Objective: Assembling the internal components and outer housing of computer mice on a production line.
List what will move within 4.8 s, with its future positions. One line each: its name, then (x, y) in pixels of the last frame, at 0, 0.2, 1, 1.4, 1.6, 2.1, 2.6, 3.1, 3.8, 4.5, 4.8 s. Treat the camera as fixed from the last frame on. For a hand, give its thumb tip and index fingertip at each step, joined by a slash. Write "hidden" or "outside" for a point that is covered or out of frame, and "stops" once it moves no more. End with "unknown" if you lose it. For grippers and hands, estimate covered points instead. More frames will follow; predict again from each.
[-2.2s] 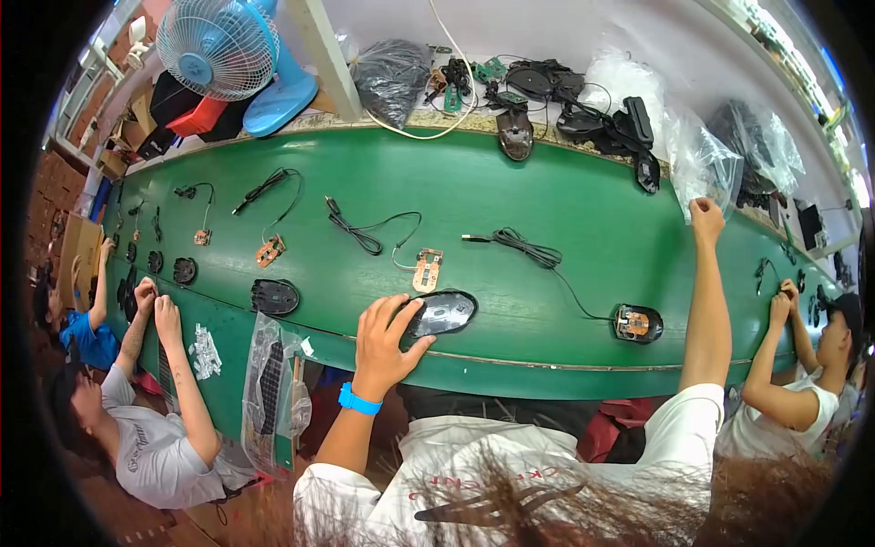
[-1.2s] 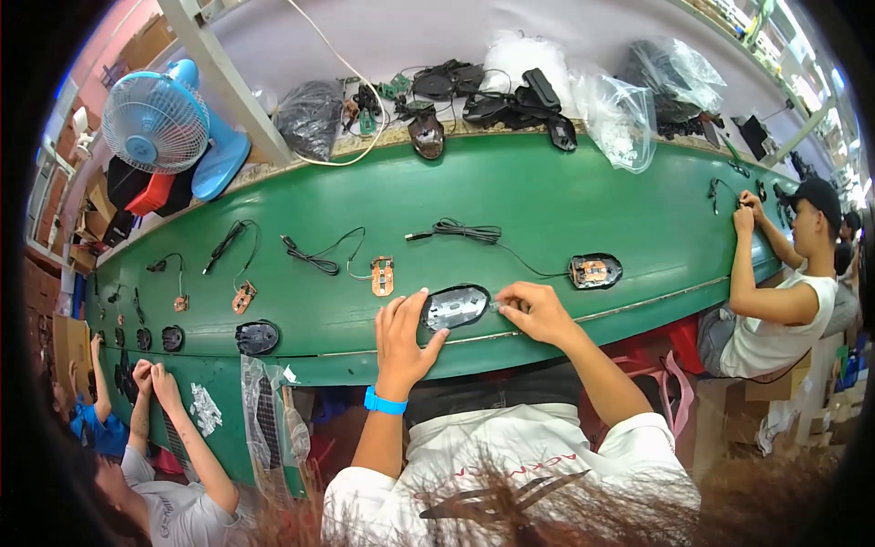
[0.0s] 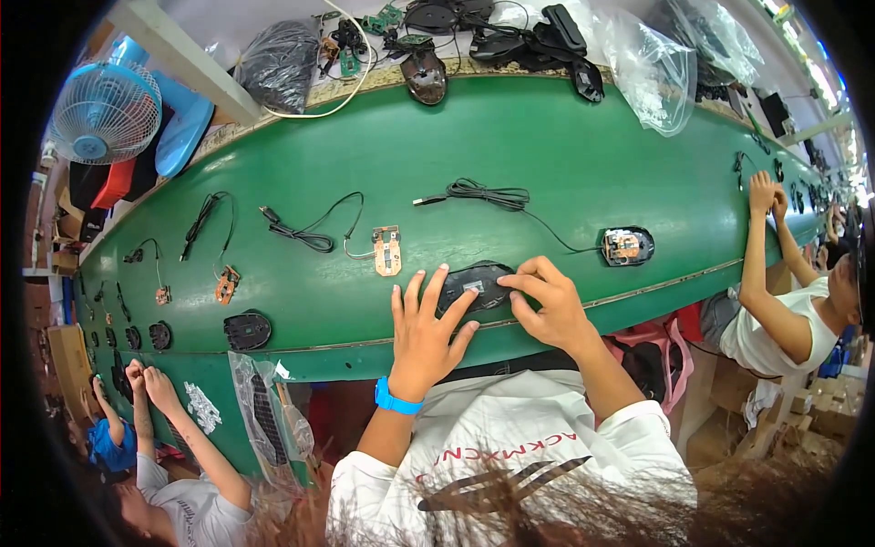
black mouse bottom shell: (477, 287) (481, 285) (505, 312) (540, 313) (540, 313) (540, 313) (540, 313) (540, 313) (540, 313) (555, 302) (559, 297)
orange circuit board with USB cable: (387, 250) (387, 250) (384, 241) (382, 243) (379, 236) (463, 229) (517, 272) (512, 278) (517, 271) (527, 269) (528, 271)
left hand: (471, 326)/(475, 292) (470, 324)/(473, 291) (372, 268)/(368, 262) (365, 273)/(363, 266) (366, 278)/(366, 265) (405, 282)/(403, 274) (448, 292)/(446, 288) (452, 293)/(450, 290) (457, 289)/(449, 291) (484, 318)/(498, 292) (486, 322)/(503, 292)
right hand: (514, 295)/(503, 282) (522, 295)/(511, 281) (499, 289)/(491, 268) (392, 264)/(387, 237) (392, 248)/(385, 227) (479, 252)/(479, 232) (523, 291)/(526, 266) (519, 297)/(521, 275) (527, 290)/(530, 271) (535, 283)/(536, 268) (541, 286)/(539, 270)

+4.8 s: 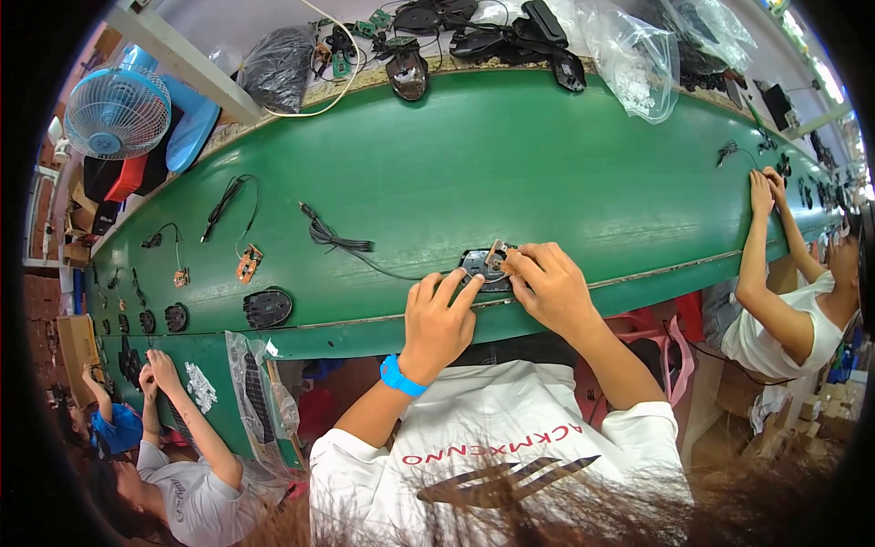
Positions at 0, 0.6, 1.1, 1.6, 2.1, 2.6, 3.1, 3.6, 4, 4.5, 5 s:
black mouse bottom shell: (489, 268) (497, 266) (498, 265) (502, 262) (513, 260) (527, 259) (531, 260) (537, 260) (542, 259) (549, 257) (559, 257)
orange circuit board with USB cable: (500, 257) (497, 263) (497, 264) (501, 264) (505, 265) (520, 265) (523, 264) (531, 262) (537, 261) (544, 260) (554, 258)
left hand: (462, 308)/(477, 278) (472, 309)/(485, 280) (477, 307)/(490, 279) (471, 317)/(492, 287) (473, 314)/(495, 286) (487, 297)/(507, 277) (494, 298)/(512, 277) (502, 297)/(519, 274) (508, 299)/(526, 274) (515, 300)/(534, 274) (526, 296)/(542, 273)
right hand: (515, 273)/(511, 256) (514, 280)/(505, 266) (517, 285)/(501, 273) (523, 286)/(506, 270) (526, 297)/(507, 270) (558, 293)/(538, 272) (560, 295)/(543, 269) (569, 292)/(548, 268) (573, 297)/(552, 273) (568, 298)/(551, 275) (592, 283)/(574, 265)

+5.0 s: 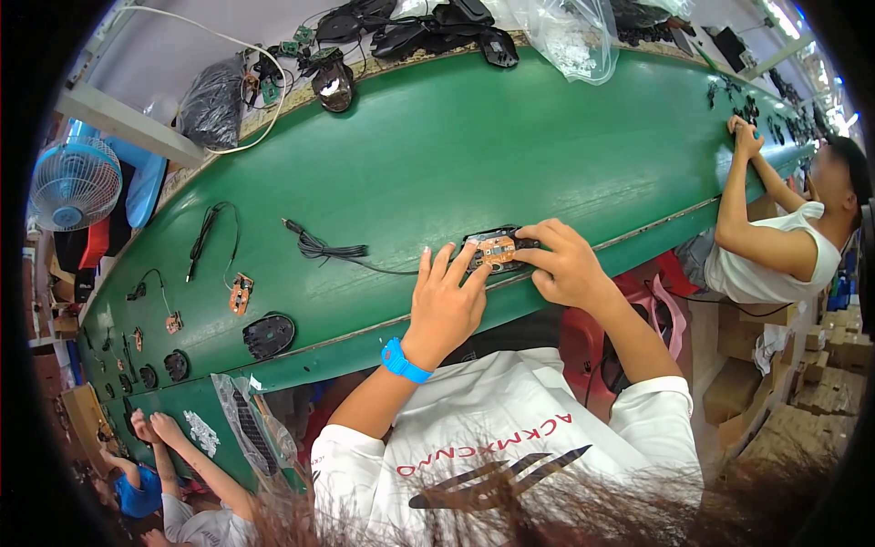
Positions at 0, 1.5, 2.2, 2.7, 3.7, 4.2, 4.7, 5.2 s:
black mouse bottom shell: (498, 250) (506, 185) stops
orange circuit board with USB cable: (495, 250) (499, 188) stops
clear plastic bag of lenses: (574, 36) (574, 36) (570, 33) (577, 34) (567, 25) (557, 30) (556, 33) (555, 26)
left hand: (476, 291)/(487, 265) (457, 294)/(460, 270) (390, 334)/(391, 328) (388, 334)/(389, 329) (378, 317)/(377, 317) (363, 325)/(365, 325) stops
right hand: (541, 267)/(519, 253) (569, 249)/(566, 217) (572, 68)/(577, 55) (576, 65)/(580, 57) (609, 70)/(598, 62) (585, 83)/(570, 81) (537, 90)/(545, 94) (565, 34)/(571, 35)

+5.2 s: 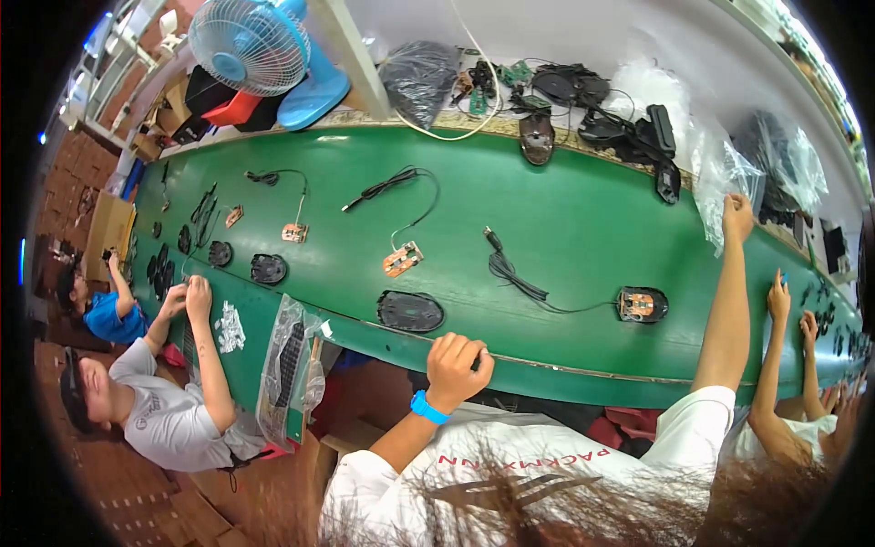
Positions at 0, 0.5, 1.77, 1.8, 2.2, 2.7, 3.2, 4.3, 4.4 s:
black mouse bottom shell: (410, 312) (410, 312) (478, 326) (478, 326) (489, 328) (514, 343) stops
orange circuit board with USB cable: (402, 258) (402, 258) (402, 258) (402, 258) (402, 258) (402, 258) (402, 258) (451, 292) (453, 300)
small clear plastic lens: hidden hidden (486, 325) (486, 325) (490, 327) (504, 329) (504, 329) hidden hidden
left hand: (480, 348)/(481, 350) (475, 355)/(475, 352) (485, 348)/(486, 322) (485, 348)/(486, 323) (485, 351)/(487, 326) (446, 349)/(447, 331) (453, 341)/(452, 328) (435, 301)/(433, 300) (440, 309)/(437, 310)
right hand: (727, 194)/(729, 196) (704, 228)/(703, 219) (511, 325)/(508, 315) (515, 324)/(513, 314) (560, 335)/(556, 327) (627, 314)/(626, 304) (705, 238)/(711, 223) (445, 308)/(464, 286) (444, 317)/(462, 301)

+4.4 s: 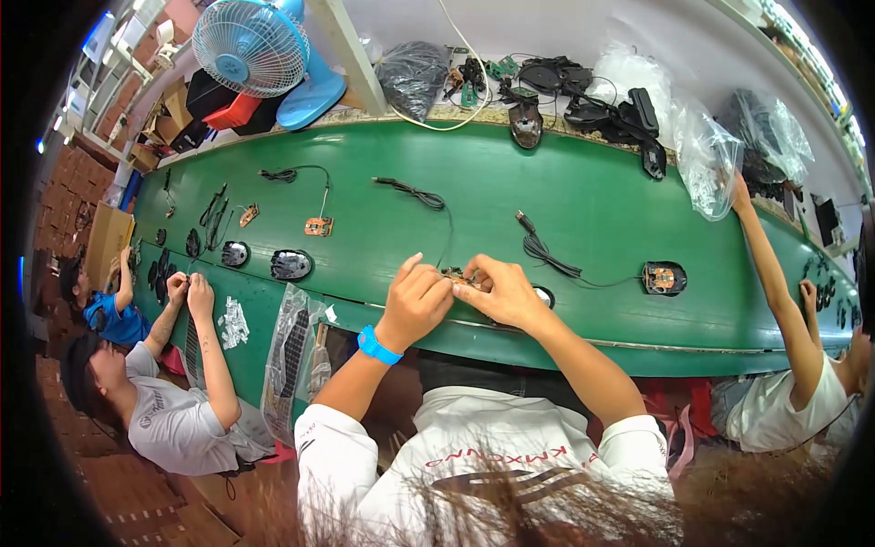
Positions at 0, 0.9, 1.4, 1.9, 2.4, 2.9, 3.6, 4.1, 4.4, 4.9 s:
orange circuit board with USB cable: (462, 278) (537, 297) (539, 309) (547, 306) (547, 304) (549, 304) (545, 308) (542, 310) (545, 310) (545, 317)
left hand: (450, 287)/(447, 287) (481, 305)/(482, 300) (486, 318)/(488, 313) (492, 317)/(492, 313) (491, 313)/(490, 310) (518, 346)/(529, 322) (519, 345)/(534, 323) (521, 345)/(537, 324) (522, 346)/(538, 325) (513, 353)/(533, 332)
right hand: (454, 294)/(470, 279) (538, 318)/(546, 300) (538, 330)/(548, 312) (550, 326)/(553, 305) (554, 323)/(554, 311) (559, 322)/(559, 308) (556, 324)/(556, 314) (562, 325)/(547, 316) (561, 327)/(549, 318) (567, 333)/(553, 322)

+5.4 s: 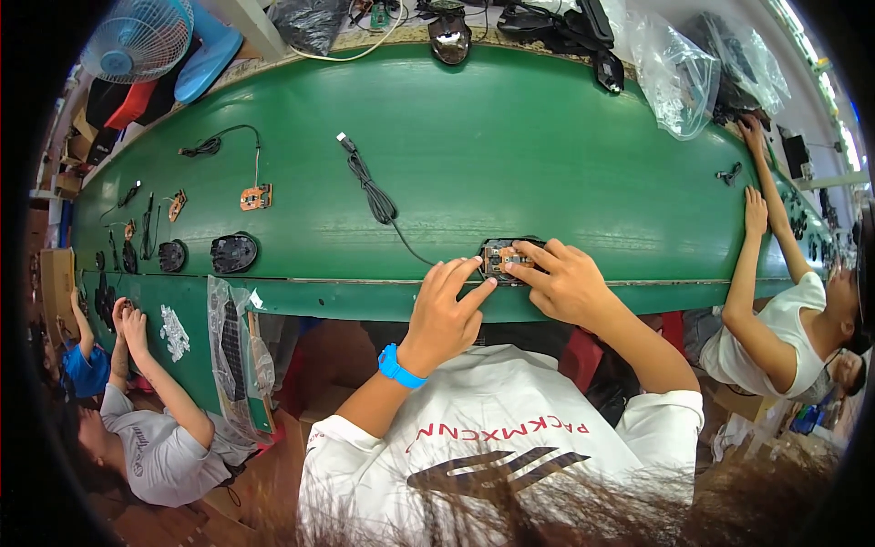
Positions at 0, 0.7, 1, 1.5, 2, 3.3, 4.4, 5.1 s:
black mouse bottom shell: (513, 261) (516, 259) (517, 259) (519, 260) (525, 256) (539, 216) stops
orange circuit board with USB cable: (505, 260) (511, 260) (511, 260) (514, 260) (518, 259) (530, 215) stops
left hand: (469, 308)/(493, 282) (477, 291)/(504, 272) (479, 289)/(507, 270) (483, 288)/(509, 270) (487, 288)/(518, 268) (508, 235)/(527, 221) (390, 287)/(396, 279) (430, 231)/(434, 226)
right hand: (535, 285)/(510, 265) (549, 289)/(530, 265) (547, 292)/(532, 263) (552, 291)/(535, 267) (544, 300)/(528, 277) (581, 282)/(582, 263) (619, 215)/(631, 188) (631, 115)/(653, 100)

